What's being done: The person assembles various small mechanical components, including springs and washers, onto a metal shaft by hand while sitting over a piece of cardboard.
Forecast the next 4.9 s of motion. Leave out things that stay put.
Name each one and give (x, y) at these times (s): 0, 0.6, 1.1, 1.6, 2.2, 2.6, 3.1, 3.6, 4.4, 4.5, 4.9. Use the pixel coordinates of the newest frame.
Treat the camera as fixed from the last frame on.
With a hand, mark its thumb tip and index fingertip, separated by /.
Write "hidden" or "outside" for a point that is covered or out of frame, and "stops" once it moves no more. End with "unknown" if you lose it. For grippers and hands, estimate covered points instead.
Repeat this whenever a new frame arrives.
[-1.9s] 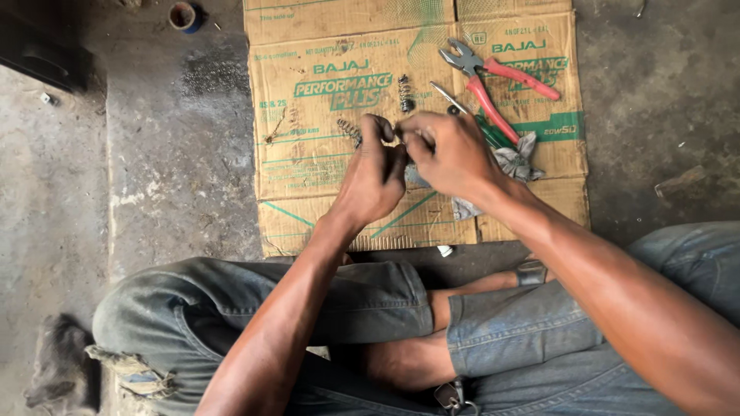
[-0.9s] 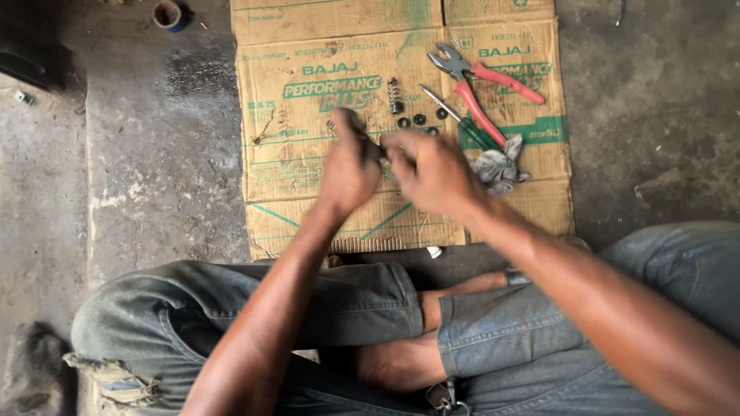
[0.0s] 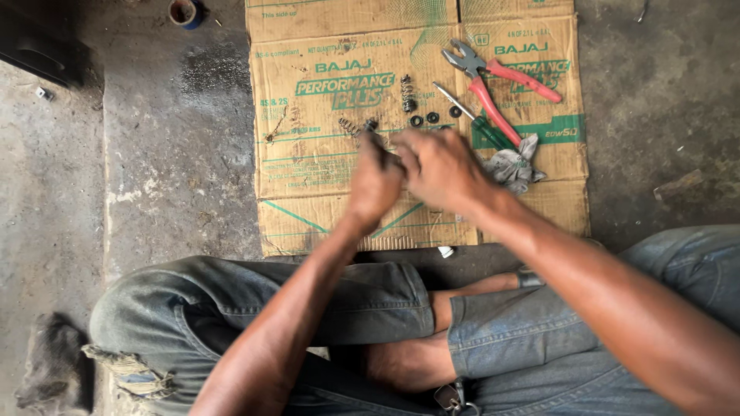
small metal piston shaft: hidden hidden (396, 147) (393, 155) (384, 141) (378, 132) (395, 131) (407, 156) (404, 160) (400, 150) (394, 145)
left hand: (392, 160)/(382, 145) (378, 155)/(382, 145) (378, 140)/(377, 137) (377, 152)/(372, 145) (395, 155)/(388, 142) (366, 127)/(378, 118) (378, 129)/(398, 130) (397, 147)/(403, 131) (393, 147)/(402, 136) (390, 141)/(400, 129) (380, 132)/(397, 117)
right hand: (404, 149)/(395, 137) (407, 156)/(403, 156) (428, 135)/(424, 121) (409, 167)/(403, 155) (414, 149)/(406, 141) (424, 160)/(420, 150) (428, 121)/(424, 114) (414, 133)/(408, 130) (428, 133)/(418, 133) (419, 154)/(412, 155) (448, 123)/(444, 101)

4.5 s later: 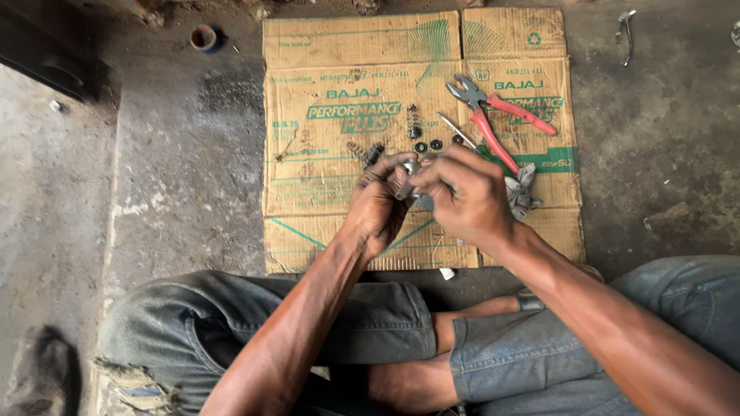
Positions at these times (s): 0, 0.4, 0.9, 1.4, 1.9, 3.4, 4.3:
small metal piston shaft: (410, 176) (406, 170) (410, 170) (410, 180) (423, 189) (411, 176) (409, 170)
thin pale string: (399, 192) (396, 189) (399, 195) (401, 201) (404, 208) (398, 202) (401, 198)
left hand: (401, 166)/(411, 156) (393, 158)/(409, 144) (389, 165)/(408, 155) (395, 167)/(416, 163) (407, 180)/(418, 174) (404, 181)/(415, 166) (400, 176)/(406, 164)
right hand: (431, 180)/(425, 180) (457, 151)/(454, 131) (437, 157)/(432, 148) (434, 158)/(429, 152) (434, 165)/(422, 157) (435, 185)/(411, 192) (428, 166)/(421, 166)

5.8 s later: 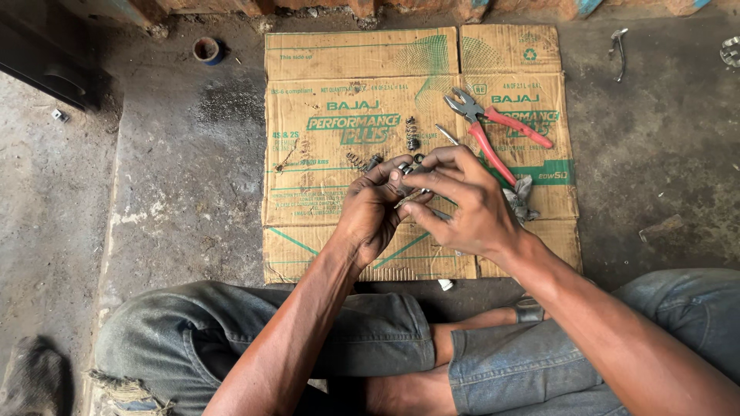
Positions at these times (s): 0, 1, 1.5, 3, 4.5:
left hand: (395, 173)/(409, 162) (395, 175)/(403, 163) (405, 177)/(412, 158) (396, 169)/(402, 207) (408, 176)/(402, 207)
right hand: (410, 210)/(409, 181) (414, 181)/(416, 165) (413, 208)/(412, 197) (414, 167)/(422, 168) (418, 168)/(425, 166)

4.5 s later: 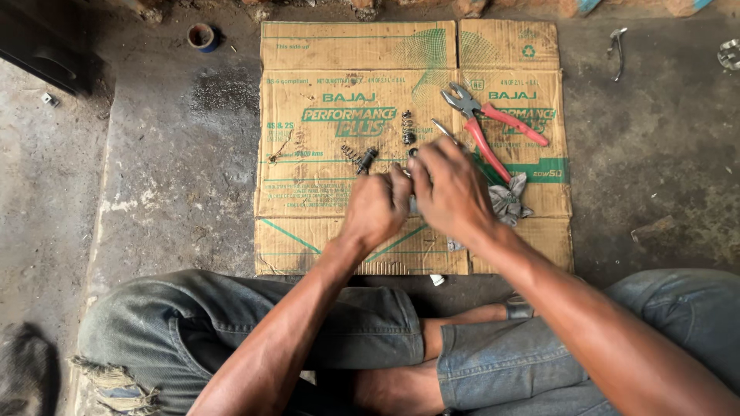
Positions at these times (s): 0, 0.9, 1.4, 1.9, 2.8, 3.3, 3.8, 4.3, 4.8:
left hand: (404, 172)/(398, 202) (403, 172)/(397, 201) (417, 184)/(410, 206) (401, 173)/(399, 199) (409, 176)/(399, 203) (402, 168)/(395, 196) (408, 184)/(398, 214) (398, 170)/(401, 194) (396, 165)/(402, 192)
right hand: (414, 163)/(421, 161) (414, 164)/(421, 165) (426, 155)/(434, 156) (414, 165)/(422, 167) (415, 160)/(423, 163) (413, 169)/(421, 164) (416, 155)/(424, 154) (412, 165)/(421, 155) (413, 173)/(421, 167)

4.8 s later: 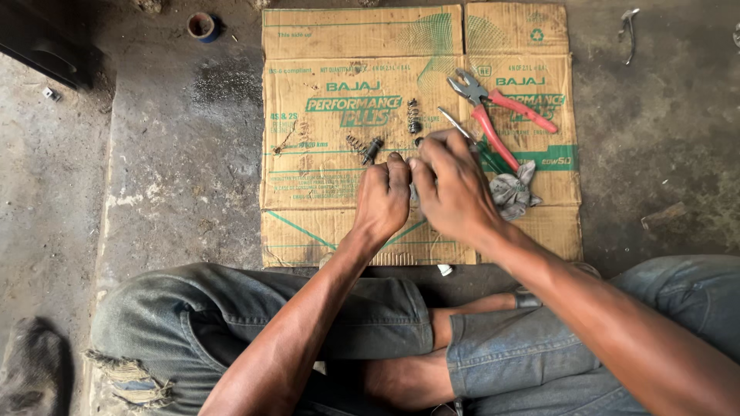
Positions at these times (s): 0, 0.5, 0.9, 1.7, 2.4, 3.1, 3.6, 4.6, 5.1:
thin pale string: hidden hidden hidden hidden (418, 192) (418, 207) hidden hidden hidden
left hand: (399, 157)/(405, 184) (402, 162)/(408, 185) (396, 161)/(400, 182) (408, 156)/(421, 182) (409, 163)/(430, 185) (416, 167)/(429, 186) (417, 170)/(429, 178) (423, 173)/(431, 183) (415, 167)/(431, 185)
right hand: (416, 165)/(424, 158) (417, 155)/(423, 141) (414, 169)/(416, 159) (441, 138)/(444, 125) (424, 164)/(414, 159) (442, 146)/(428, 144) (427, 173)/(415, 173) (433, 168)/(416, 167) (439, 151)/(422, 149)

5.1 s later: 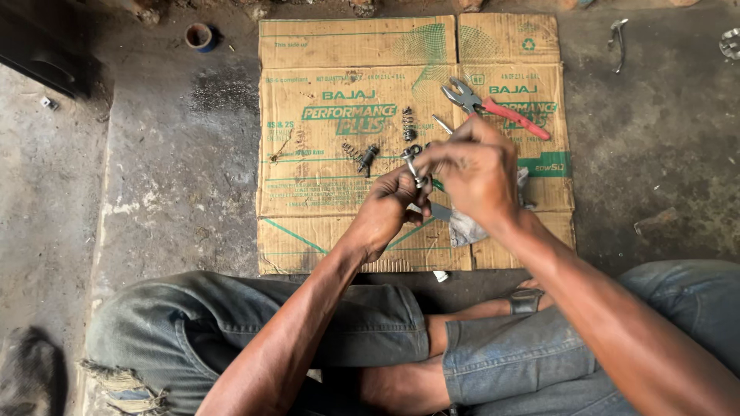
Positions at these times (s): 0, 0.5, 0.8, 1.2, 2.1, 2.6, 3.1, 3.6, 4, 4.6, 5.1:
small metal piston shaft: (414, 169) (414, 164) (416, 169) (419, 168) (422, 168) (396, 184) (405, 172) hidden hidden hidden hidden
left hand: (412, 172)/(428, 189) (424, 184)/(432, 183) (413, 172)/(432, 184) (414, 169)/(436, 190) (399, 161)/(417, 152) (353, 144)/(415, 167) (393, 164)/(396, 193) (402, 174)/(400, 192) (412, 180)/(407, 204) (409, 175)/(405, 199) (423, 190)/(416, 199)
right hand: (436, 156)/(419, 153) (428, 169)/(412, 172) (440, 163)/(418, 161) (454, 152)/(443, 139) (434, 150)/(428, 148) (406, 163)/(399, 168) (411, 162)/(422, 162) (411, 165)/(419, 170) (421, 159)/(427, 171) (418, 168)/(421, 172) (418, 161)/(424, 167)

